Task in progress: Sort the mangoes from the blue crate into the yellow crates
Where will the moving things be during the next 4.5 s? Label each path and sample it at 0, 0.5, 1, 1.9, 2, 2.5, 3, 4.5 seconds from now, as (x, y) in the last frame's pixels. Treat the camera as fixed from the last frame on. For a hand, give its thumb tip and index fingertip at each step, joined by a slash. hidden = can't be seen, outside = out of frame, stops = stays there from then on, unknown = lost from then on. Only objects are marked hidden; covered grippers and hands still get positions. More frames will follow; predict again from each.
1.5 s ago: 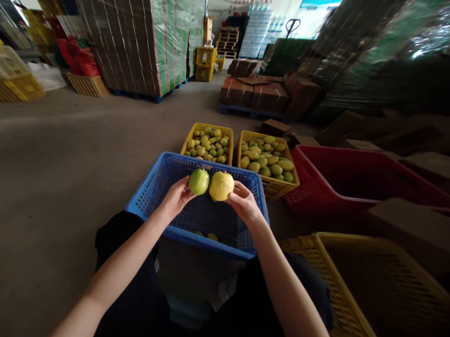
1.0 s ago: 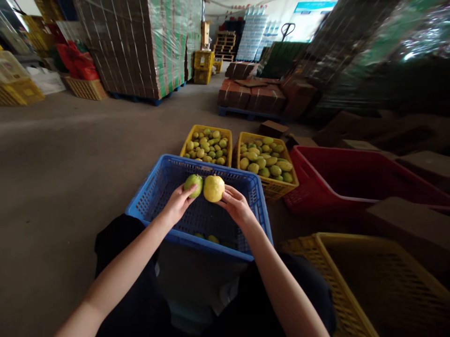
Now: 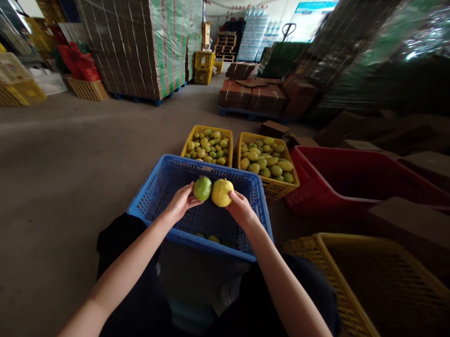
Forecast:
small green fruit: (202, 189) (200, 185) (203, 194) (208, 199) (205, 194) (203, 205) (210, 187) hidden
large pale yellow fruit: (222, 192) (220, 192) (222, 200) (234, 200) (231, 198) (230, 206) (241, 202) hidden
left hand: (197, 182)/(201, 186) (199, 183)/(197, 183) (202, 187)/(206, 190) (219, 213)/(216, 189) (219, 206)/(213, 188) (202, 194)/(207, 200) (215, 174)/(217, 181) (196, 230)/(200, 233)
right hand: (229, 191)/(224, 190) (230, 193)/(224, 189) (227, 193)/(219, 192) (219, 216)/(230, 186) (223, 209)/(230, 183) (234, 193)/(227, 197) (247, 189)/(241, 193) (228, 195)/(228, 201)

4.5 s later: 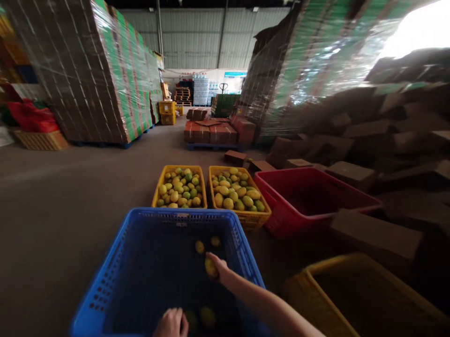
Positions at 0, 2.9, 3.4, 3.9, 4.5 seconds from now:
yellow fruit with pointed tip: (211, 267) (214, 244) (241, 243) (236, 231) (216, 259)
yellow-green fruit: (207, 316) (207, 316) (203, 302) (192, 292) (166, 269)
left hand: (175, 313)/(182, 315) (182, 284)/(173, 296) (186, 305)/(187, 303) unknown
right hand: (205, 248)/(207, 255) (213, 252)/(217, 236) (241, 249)/(243, 239) (236, 240)/(240, 231) (209, 268)/(215, 256)

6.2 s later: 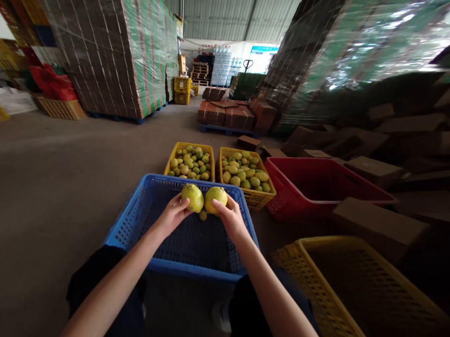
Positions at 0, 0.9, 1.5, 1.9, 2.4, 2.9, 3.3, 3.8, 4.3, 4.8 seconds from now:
yellow fruit with pointed tip: (215, 200) (209, 209) (204, 202) (209, 200) (186, 200) (175, 197) (175, 206) (177, 212) stops
yellow-green fruit: (193, 198) (188, 205) (178, 201) (177, 204) (180, 219) (186, 215) (195, 209) (198, 216) (195, 222) (194, 221)
left hand: (190, 199)/(194, 194) (178, 190)/(195, 208) (175, 190)/(185, 189) (172, 193)/(182, 189) (178, 195)/(188, 193) (166, 189)/(175, 191) (162, 187)/(180, 196) (167, 195)/(189, 206) (166, 192)/(184, 205) (167, 192)/(179, 197)
right hand: (212, 200)/(211, 195) (213, 195)/(201, 210) (210, 200)/(206, 194) (215, 195)/(211, 196) (185, 222)/(184, 198) (180, 226)/(190, 200) (185, 216)/(199, 195) (181, 226)/(196, 204) (182, 231)/(193, 207) (179, 232)/(191, 208)

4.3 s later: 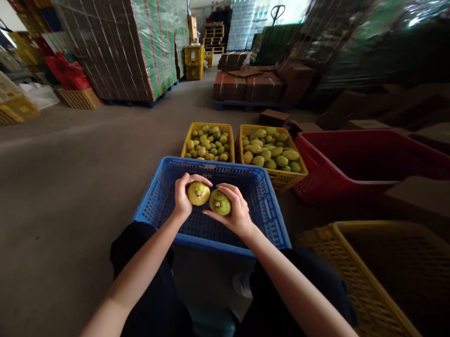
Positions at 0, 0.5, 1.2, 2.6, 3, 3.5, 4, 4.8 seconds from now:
yellow fruit with pointed tip: (198, 193) (198, 192) (201, 184) (200, 184) (204, 178) (207, 175) (209, 172) (210, 171)
yellow-green fruit: (220, 202) (219, 202) (231, 184) (229, 185) (246, 179) (232, 176) (233, 174) (230, 170)
left hand: (186, 172)/(207, 185) (188, 172)/(201, 178) (196, 176)/(202, 171) (193, 174)/(206, 173) (198, 167)/(203, 157) (200, 168)/(203, 156) (202, 165)/(204, 151) (203, 164)/(206, 152)
right hand: (205, 212)/(217, 188) (203, 212)/(215, 188) (241, 170)/(227, 175) (236, 179)/(226, 173) (257, 167)/(249, 163) (243, 171)/(239, 164) (247, 171)/(240, 157) (250, 168)/(241, 157)

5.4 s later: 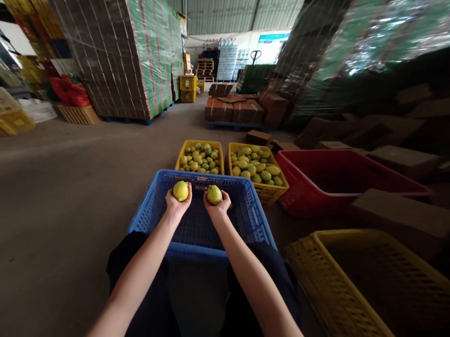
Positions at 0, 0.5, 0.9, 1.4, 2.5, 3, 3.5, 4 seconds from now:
yellow fruit with pointed tip: (181, 191) (162, 191) (161, 191) (156, 188) hidden hidden hidden hidden
left hand: (176, 187)/(181, 180) (156, 186)/(161, 178) (156, 186)/(160, 178) (150, 185)/(154, 176) unknown
right hand: (220, 191)/(216, 185) (217, 188)/(213, 185) (215, 188)/(210, 185) (213, 186)/(208, 188) (198, 248)/(196, 239) unknown

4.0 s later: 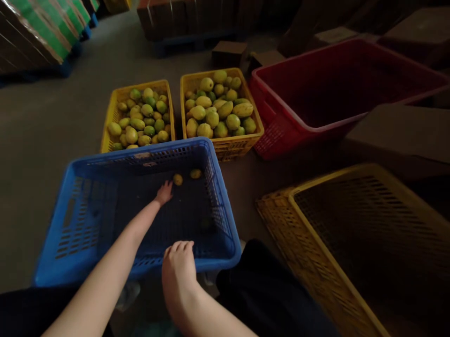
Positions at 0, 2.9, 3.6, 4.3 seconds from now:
small yellow fruit: (178, 179) (53, 230) (21, 286) (46, 261)
round dark green fruit: (206, 223) (155, 223) (107, 250) (58, 323)
left hand: (175, 192)/(175, 183) (23, 230)/(29, 218) outside outside/(8, 264)
right hand: (171, 258)/(174, 245) (145, 219)/(147, 215) (80, 260)/(68, 250) (27, 320)/outside

